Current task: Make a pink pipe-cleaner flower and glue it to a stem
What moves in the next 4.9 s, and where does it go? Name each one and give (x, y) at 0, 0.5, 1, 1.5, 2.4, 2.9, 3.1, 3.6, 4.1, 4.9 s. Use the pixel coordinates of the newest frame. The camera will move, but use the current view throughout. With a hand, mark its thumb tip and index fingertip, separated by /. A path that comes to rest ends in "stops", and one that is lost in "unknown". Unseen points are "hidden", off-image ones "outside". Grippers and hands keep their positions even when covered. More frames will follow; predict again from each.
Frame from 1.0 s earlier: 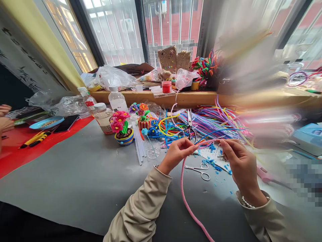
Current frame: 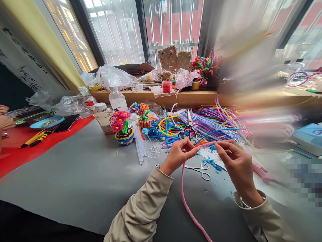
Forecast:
pink pipe cleaner: (182, 185) (182, 185) (181, 183) (183, 178) (187, 185) (181, 187) (180, 187) (178, 188) stops
left hand: (200, 149)/(195, 152) (200, 149)/(195, 152) (198, 146)/(193, 150) (185, 135)/(184, 140) (204, 151)/(205, 146) (205, 152)/(206, 152) (202, 149)/(206, 149) (204, 152)/(205, 154) (203, 152)/(203, 155) (203, 150)/(204, 152)
right hand: (216, 147)/(213, 145) (224, 145)/(215, 147) (217, 148)/(214, 148) (226, 144)/(221, 143) (212, 149)/(205, 148) (206, 152)/(200, 149) (206, 150)/(201, 148) (205, 152)/(200, 148) (217, 144)/(212, 143) (206, 155)/(205, 153)

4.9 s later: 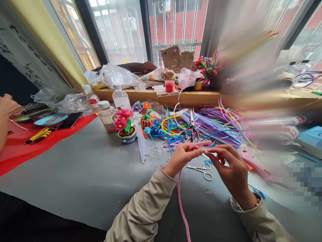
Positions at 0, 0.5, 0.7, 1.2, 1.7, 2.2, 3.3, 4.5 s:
pink pipe cleaner: (179, 187) (179, 186) (179, 187) (178, 184) (176, 186) (175, 187) (174, 187) (172, 192)
left hand: (206, 150)/(207, 152) (204, 149)/(206, 150) (205, 151)/(207, 152) (197, 143)/(191, 149) (201, 148)/(201, 152) (202, 149)/(202, 152) (197, 144)/(201, 150) (193, 144)/(191, 154)
right hand: (209, 155)/(208, 153) (212, 155)/(210, 153) (208, 154)/(206, 152) (195, 156)/(196, 150) (202, 154)/(203, 151) (205, 155)/(202, 151) (207, 155)/(203, 151) (211, 153)/(208, 149)

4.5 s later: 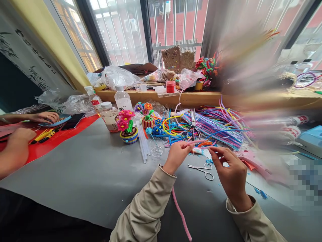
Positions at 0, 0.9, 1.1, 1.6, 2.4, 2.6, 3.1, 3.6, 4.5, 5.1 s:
pink pipe cleaner: (174, 192) (175, 194) (174, 185) (98, 189) (104, 209) (104, 189) (110, 186) (100, 179) (113, 188) (119, 217)
left hand: (195, 144)/(192, 154) (206, 154)/(203, 159) (196, 147)/(195, 151) (115, 143)/(117, 146) (125, 143)/(127, 146) (125, 139)/(128, 141) (131, 140)/(134, 144) (116, 135)/(121, 139) (133, 145)/(134, 150) (148, 159)/(146, 159)
right hand: (212, 152)/(209, 149) (206, 159)/(206, 154) (205, 161)/(204, 157) (200, 165)/(201, 159) (199, 165)/(198, 159) (199, 164)/(198, 159) (165, 162)/(159, 160) (135, 168)/(127, 168) (147, 141)/(136, 139) (152, 154)/(144, 151)

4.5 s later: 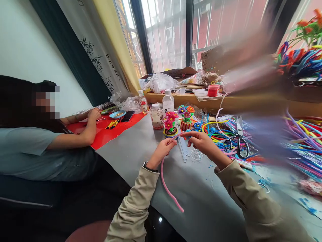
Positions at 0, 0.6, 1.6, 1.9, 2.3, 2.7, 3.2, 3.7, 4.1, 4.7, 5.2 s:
pink pipe cleaner: (162, 173) (165, 199) (157, 171) (170, 165) (218, 166) (269, 166) (292, 137) (278, 165) (284, 168) (282, 168) (282, 172)
left hand: (178, 142)/(176, 146) (187, 157)/(185, 157) (172, 136)/(172, 137) (170, 132)/(175, 137) (215, 134)/(218, 143) (235, 126)/(235, 139) (241, 138)/(243, 151) (239, 141)/(237, 146) (231, 139)/(233, 141) (250, 153)/(246, 150) (247, 148)/(246, 152)
right hand: (192, 141)/(180, 137) (196, 154)/(188, 149) (191, 161)/(183, 157) (185, 164)/(182, 162) (228, 180)/(225, 181) unknown

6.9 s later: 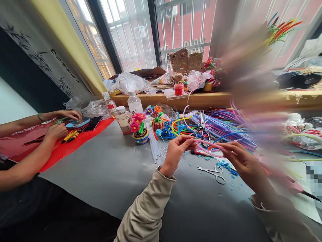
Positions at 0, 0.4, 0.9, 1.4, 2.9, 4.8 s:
pink pipe cleaner: (214, 147) (219, 144) (219, 145) (217, 147) (212, 153) (199, 133)
left hand: (193, 139)/(195, 138) (196, 141)/(197, 138) (197, 144)/(197, 138) (193, 140)/(193, 139) (191, 149)/(190, 149) (182, 137)/(181, 137)
right hand: (224, 153)/(216, 145) (231, 151)/(225, 156) (231, 150)/(224, 142) (231, 152)/(223, 143) (230, 159)/(229, 156) unknown

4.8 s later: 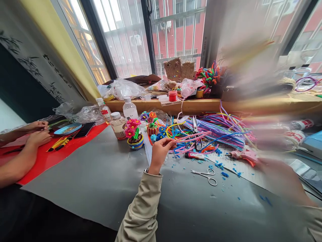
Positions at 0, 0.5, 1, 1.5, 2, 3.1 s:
pink pipe cleaner: (192, 137) (188, 133) (188, 130) (201, 138) (200, 137) (191, 130)
large black-handled scissors: (195, 133) (195, 133) (193, 131) (193, 131) (195, 132) (202, 115)
left hand: (176, 141)/(176, 142) (172, 138)/(171, 139) (173, 138)/(174, 140) (181, 142)/(183, 145) (179, 141)/(181, 144) (179, 141)/(179, 144)

